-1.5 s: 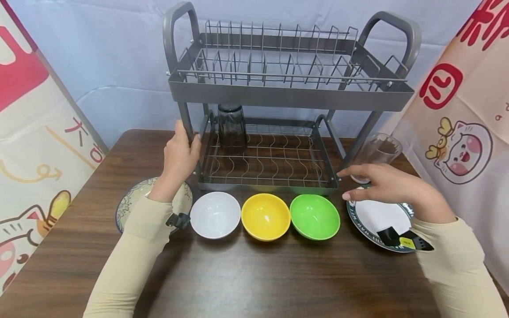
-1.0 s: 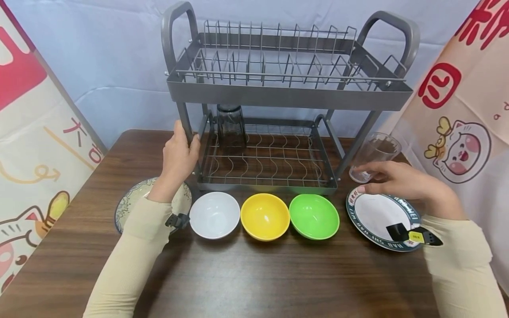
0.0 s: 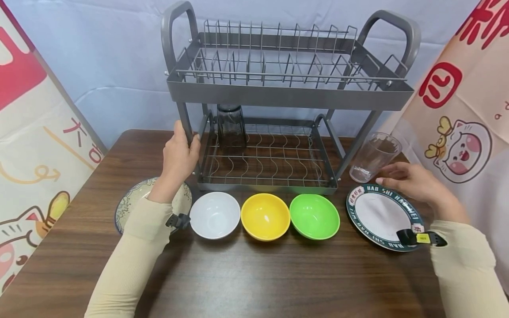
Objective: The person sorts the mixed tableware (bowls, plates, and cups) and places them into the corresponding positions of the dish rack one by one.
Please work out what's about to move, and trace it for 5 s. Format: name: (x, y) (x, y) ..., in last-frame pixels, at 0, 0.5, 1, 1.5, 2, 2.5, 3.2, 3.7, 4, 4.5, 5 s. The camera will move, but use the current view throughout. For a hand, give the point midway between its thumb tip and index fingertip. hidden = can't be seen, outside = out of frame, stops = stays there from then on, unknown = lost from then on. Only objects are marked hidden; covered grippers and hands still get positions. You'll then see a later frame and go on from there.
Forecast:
clear plastic cup: (375, 157) (375, 157) (375, 157) (375, 157) (374, 157) (375, 156) (384, 150) (385, 152) (387, 155) (389, 160) (389, 164)
right hand: (385, 175) (401, 157) (394, 152) (389, 147) (388, 147) (389, 143) (400, 136) (400, 139) (402, 143) (402, 149) (400, 155)

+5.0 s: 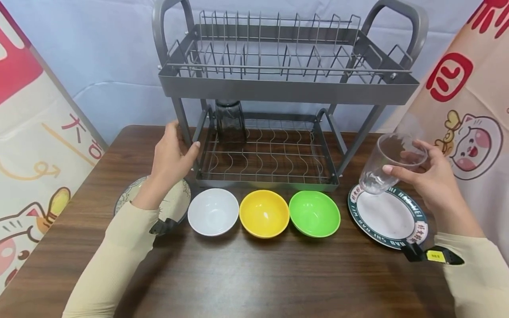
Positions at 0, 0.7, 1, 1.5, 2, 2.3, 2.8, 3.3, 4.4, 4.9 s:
clear plastic cup: (391, 163) (391, 171) (389, 173) (382, 175) (366, 176) (357, 177) (344, 176) (323, 176) (290, 174) (280, 167)
left hand: (197, 134) (192, 145) (192, 151) (202, 172) (218, 180) (227, 185) (239, 187) (252, 187) (274, 186) (275, 177)
right hand: (404, 152) (405, 162) (403, 164) (395, 167) (378, 170) (368, 172) (355, 172) (336, 172) (306, 174) (298, 167)

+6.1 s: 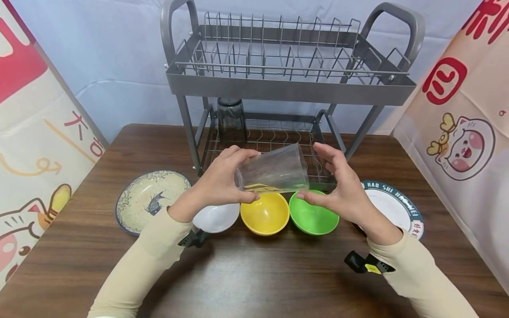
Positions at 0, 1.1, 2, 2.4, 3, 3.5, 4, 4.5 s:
clear plastic cup: (272, 170) (278, 183) (279, 184) (281, 184) (299, 185) (298, 179) (299, 169) (299, 165)
left hand: (264, 177) (272, 187) (273, 186) (265, 187) (239, 180) (221, 164) (203, 150) (191, 135)
right hand: (313, 172) (293, 186) (287, 186) (294, 186) (313, 187) (312, 183) (314, 175) (310, 173)

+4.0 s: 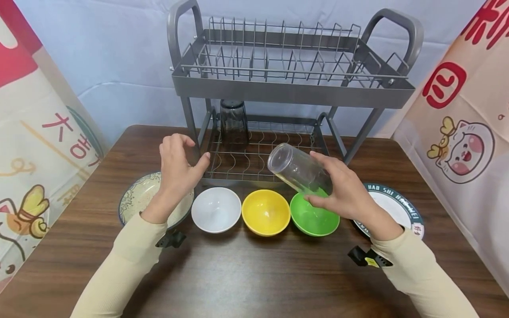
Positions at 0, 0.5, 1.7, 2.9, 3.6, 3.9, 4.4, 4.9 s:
clear plastic cup: (300, 170) (300, 166) (301, 151) (290, 134) (283, 130) (279, 129) stops
left hand: (206, 151) (195, 136) (199, 135) stops
right hand: (315, 176) (311, 174) (307, 156) (299, 134) (292, 127) (287, 125) stops

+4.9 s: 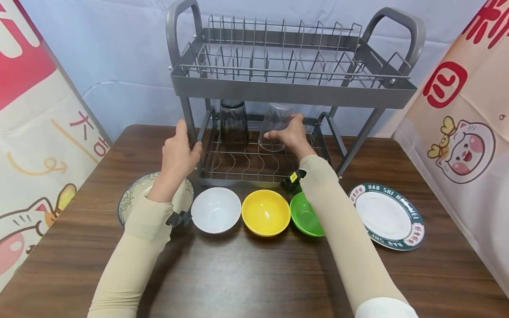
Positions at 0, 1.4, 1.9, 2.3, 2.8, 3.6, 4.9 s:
right hand: (285, 124) (281, 126) (282, 124) (286, 127) (290, 135) (287, 160) (299, 190)

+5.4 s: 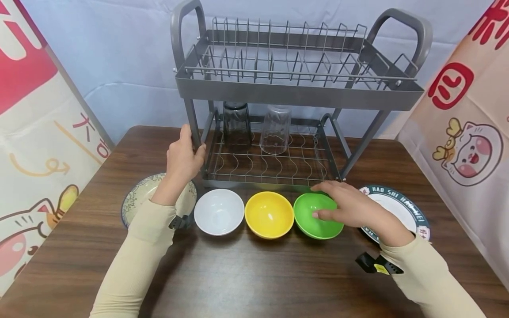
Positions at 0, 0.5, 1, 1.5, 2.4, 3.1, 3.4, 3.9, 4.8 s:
green bowl: (319, 216) (319, 216) (319, 216) (318, 216) (320, 218) (324, 216) (322, 208) (311, 195) (288, 170)
right hand: (317, 202) (326, 215) (330, 224) (334, 239) (338, 236) (343, 236) (344, 233) (332, 211) (306, 181)

